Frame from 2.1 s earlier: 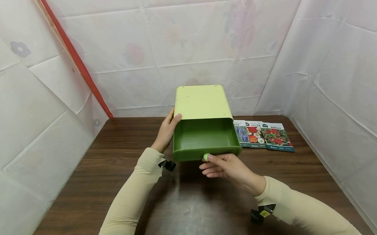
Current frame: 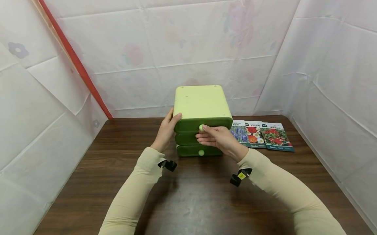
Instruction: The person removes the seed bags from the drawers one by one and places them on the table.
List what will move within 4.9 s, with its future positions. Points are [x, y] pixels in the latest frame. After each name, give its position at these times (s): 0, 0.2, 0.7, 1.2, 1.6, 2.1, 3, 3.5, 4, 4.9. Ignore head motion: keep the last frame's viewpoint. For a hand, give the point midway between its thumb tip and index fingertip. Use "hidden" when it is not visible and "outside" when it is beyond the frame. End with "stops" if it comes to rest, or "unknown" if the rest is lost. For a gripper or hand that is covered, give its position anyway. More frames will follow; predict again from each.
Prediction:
green drawer with round knob: [197, 138] [197, 138] [197, 138] [197, 138] [197, 138] [202, 138] [202, 139] [203, 143] [204, 148] [205, 155]
right hand: [195, 130] [195, 130] [200, 132] [202, 142] [198, 144] [195, 142] [195, 144] [196, 150] [198, 162] [199, 180]

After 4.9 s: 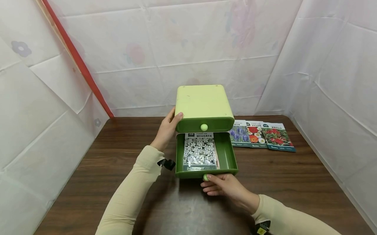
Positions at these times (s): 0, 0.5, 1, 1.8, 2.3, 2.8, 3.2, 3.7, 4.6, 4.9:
right hand: [200, 179] [200, 180] [200, 181] [208, 155] [205, 142] [201, 145] [197, 146] [195, 145] [199, 138] [202, 136]

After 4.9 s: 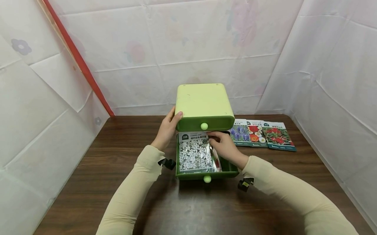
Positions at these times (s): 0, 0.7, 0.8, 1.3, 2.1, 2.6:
white flower seed packet: [194, 152] [194, 152] [195, 152] [196, 152] [204, 151] [207, 165]
right hand: [203, 136] [203, 141] [202, 143] [203, 148] [213, 145] [215, 156]

